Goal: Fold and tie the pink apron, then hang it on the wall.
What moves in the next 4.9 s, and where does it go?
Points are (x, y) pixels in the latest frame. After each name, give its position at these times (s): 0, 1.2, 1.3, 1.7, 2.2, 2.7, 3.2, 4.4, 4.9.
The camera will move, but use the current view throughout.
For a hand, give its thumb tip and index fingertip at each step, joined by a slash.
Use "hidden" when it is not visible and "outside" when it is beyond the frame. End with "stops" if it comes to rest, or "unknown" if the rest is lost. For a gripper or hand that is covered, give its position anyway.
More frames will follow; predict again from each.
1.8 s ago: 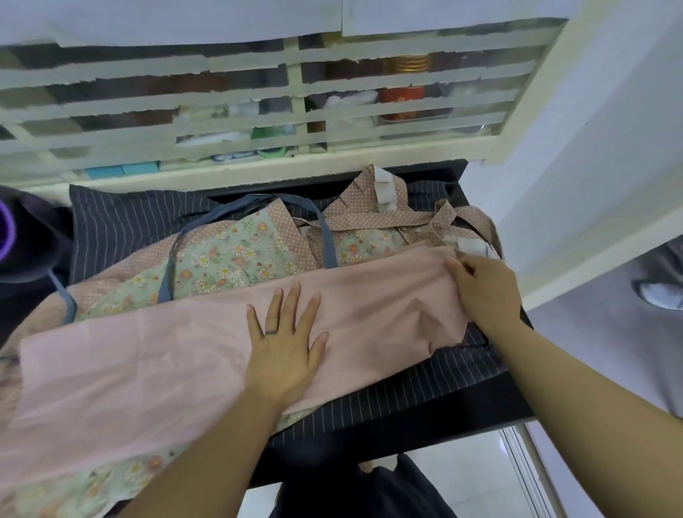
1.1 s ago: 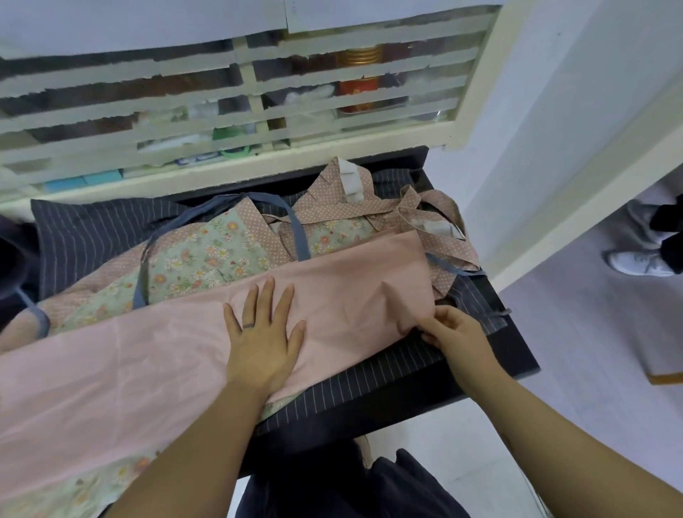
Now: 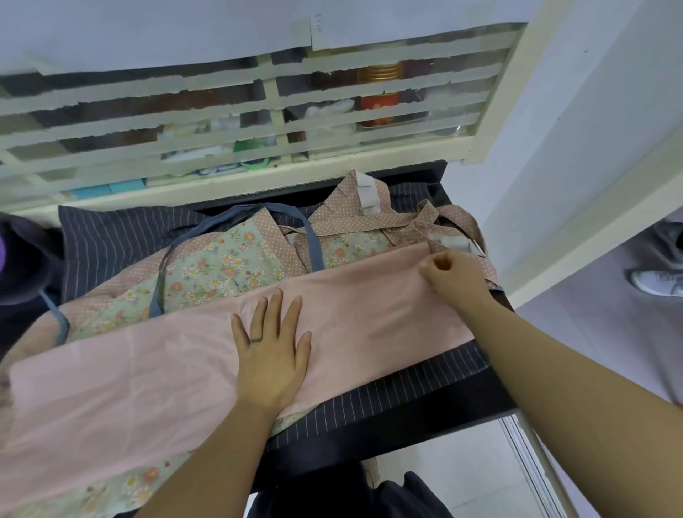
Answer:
pink apron with blue straps: (245, 352) (250, 351) (253, 350) (248, 346) (257, 378) (245, 374) (242, 371) (270, 363) (271, 360)
left hand: (303, 332)/(293, 304) (244, 382)/(244, 345) (224, 428)/(226, 381) (168, 443)/(193, 383) (133, 419)/(149, 400) (69, 422)/(41, 441) (65, 384)/(66, 357) (278, 362)/(268, 343) (277, 360)/(266, 342)
right hand: (421, 261)/(420, 263) (291, 421)/(267, 384) (299, 420)/(280, 389) (320, 395)/(286, 355) (314, 351)/(319, 353) (253, 341)/(269, 351) (251, 337)/(279, 343) (344, 300)/(363, 294) (329, 314)/(324, 308)

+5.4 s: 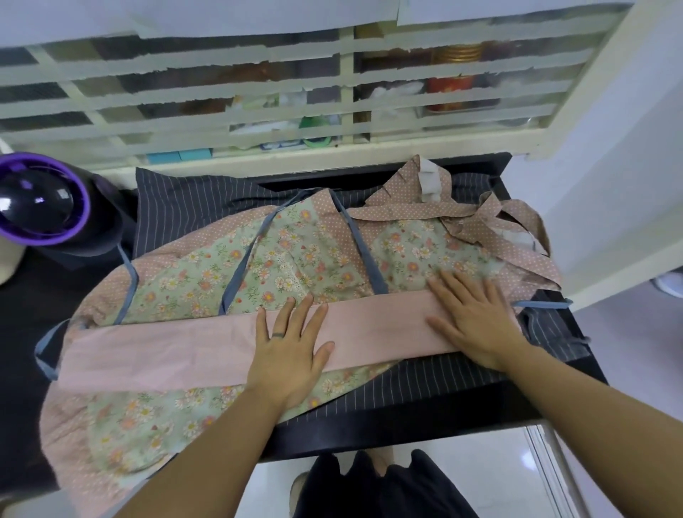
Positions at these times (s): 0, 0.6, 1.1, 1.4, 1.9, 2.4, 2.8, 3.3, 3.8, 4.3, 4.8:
pink apron with blue straps: (315, 337) (307, 337) (304, 326) (311, 321) (312, 333) (311, 332) (313, 331) (313, 324) (314, 317) (211, 172) hidden
left hand: (326, 339)/(312, 322) (205, 388)/(230, 357) (163, 340)/(169, 346) (125, 332)/(115, 351) (287, 347)/(299, 313) (311, 351)/(306, 322) (312, 350)/(306, 317) (309, 342)/(305, 314) (282, 353)/(300, 321) (151, 176)/(196, 171) unknown
right hand: (436, 312)/(435, 270) (347, 379)/(322, 355) (343, 322)/(348, 337) (347, 305)/(356, 314) (344, 318)/(352, 330) (399, 299)/(423, 318) (419, 295)/(436, 301) (334, 337)/(326, 337) (331, 307)/(325, 304) (248, 101)/(250, 142) unknown

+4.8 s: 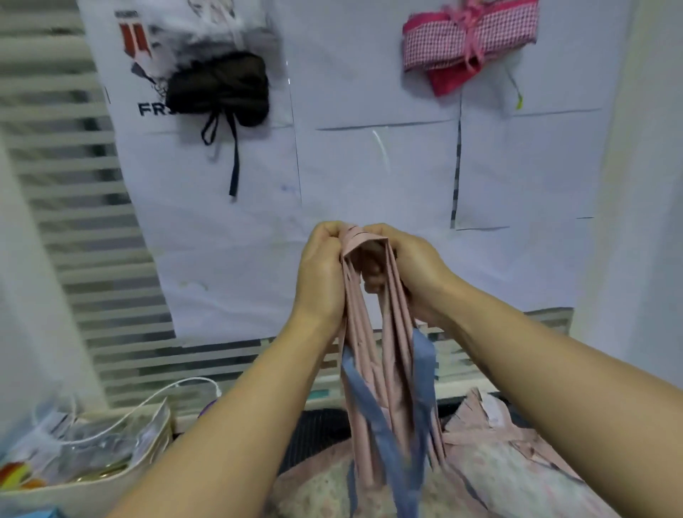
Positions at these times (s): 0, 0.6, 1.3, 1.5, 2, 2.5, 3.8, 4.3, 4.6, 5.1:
pink apron with blue straps: (384, 358) (334, 350) (337, 371) (343, 378) (359, 380) (321, 385) (324, 411) (334, 384) (332, 389) (341, 374)
left hand: (349, 239)/(358, 240) (274, 192)/(283, 188) (231, 244)/(249, 223) (218, 259)/(239, 242) (337, 347)/(354, 381) (282, 328)/(314, 334) (311, 407)/(330, 432) (310, 409)/(329, 413) (363, 387)/(347, 328) (355, 380)/(340, 322)
right hand: (362, 241)/(358, 252) (321, 224)/(289, 281) (317, 324)/(286, 361) (313, 338)/(308, 377) (330, 331)/(333, 358) (321, 381)/(323, 404) (358, 398)/(359, 398) (352, 340)/(357, 350) (335, 341)/(335, 344) (343, 336)/(334, 330)

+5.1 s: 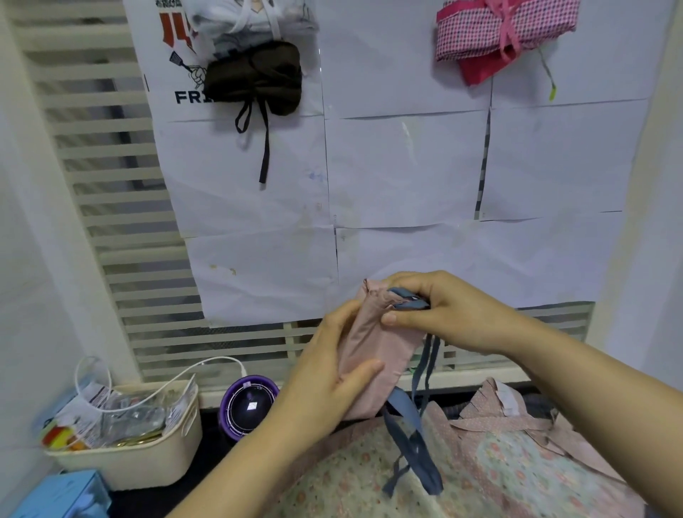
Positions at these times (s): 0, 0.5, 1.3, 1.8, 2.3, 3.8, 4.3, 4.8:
pink apron with blue straps: (376, 350) (382, 329) (347, 344) (387, 375) (373, 330) (347, 352) (384, 346) (359, 330)
left hand: (388, 356)/(377, 301) (384, 331)/(385, 287) (347, 315)/(350, 318) (374, 340)/(379, 333) (351, 323)/(374, 309) (347, 324)/(362, 314) (364, 330)/(381, 290) (349, 300)/(352, 292)
right hand: (378, 315)/(368, 310) (385, 300)/(367, 284) (395, 289)/(391, 291) (341, 326)/(358, 331) (350, 260)/(358, 281) (388, 244)/(393, 271) (285, 264)/(312, 284) (312, 261)/(319, 274)

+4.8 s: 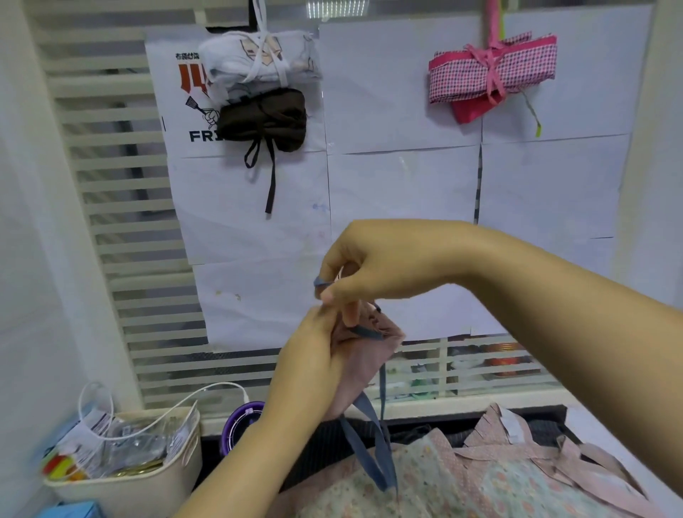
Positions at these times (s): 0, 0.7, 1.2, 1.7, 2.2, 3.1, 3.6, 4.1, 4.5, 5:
pink apron with blue straps: (361, 358) (341, 322) (357, 312) (381, 321) (390, 350) (402, 359) (337, 348) (323, 334) (334, 352) (336, 349)
left hand: (352, 328)/(354, 320) (319, 308)/(287, 243) (347, 294)/(290, 228) (329, 284)/(332, 269) (360, 328)/(359, 335) (324, 328)/(340, 341) (319, 312)/(319, 317) (315, 315)/(327, 328) (341, 328)/(354, 341) (337, 340)/(354, 347)
right hand: (317, 294)/(323, 305) (351, 273)/(344, 254) (355, 294)/(360, 257) (367, 295)/(367, 263) (370, 310)/(349, 261) (383, 309)/(367, 286) (382, 293)/(390, 313) (347, 374)/(324, 389) (370, 311)/(364, 349) (365, 360)/(361, 367)

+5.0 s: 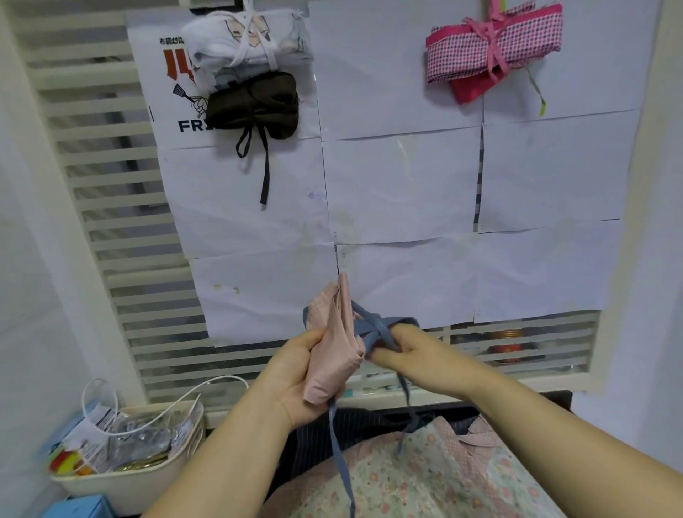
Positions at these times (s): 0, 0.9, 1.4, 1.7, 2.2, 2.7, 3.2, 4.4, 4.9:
pink apron with blue straps: (334, 342) (337, 369) (346, 372) (334, 367) (336, 364) (337, 339) (334, 345) (406, 483) outside
left hand: (335, 333)/(353, 340) (332, 342)/(346, 351) (345, 348)/(357, 355) (340, 342)/(359, 349) (320, 342)/(336, 344) (312, 324)/(324, 319) (306, 340)/(316, 334) (380, 467)/(404, 482) outside
right hand: (364, 352)/(360, 360) (368, 356)/(364, 361) (358, 327)/(361, 331) (353, 312)/(356, 324) (349, 351)/(341, 363) (361, 347)/(332, 349) (378, 349)/(327, 366) (396, 479)/(393, 471) outside

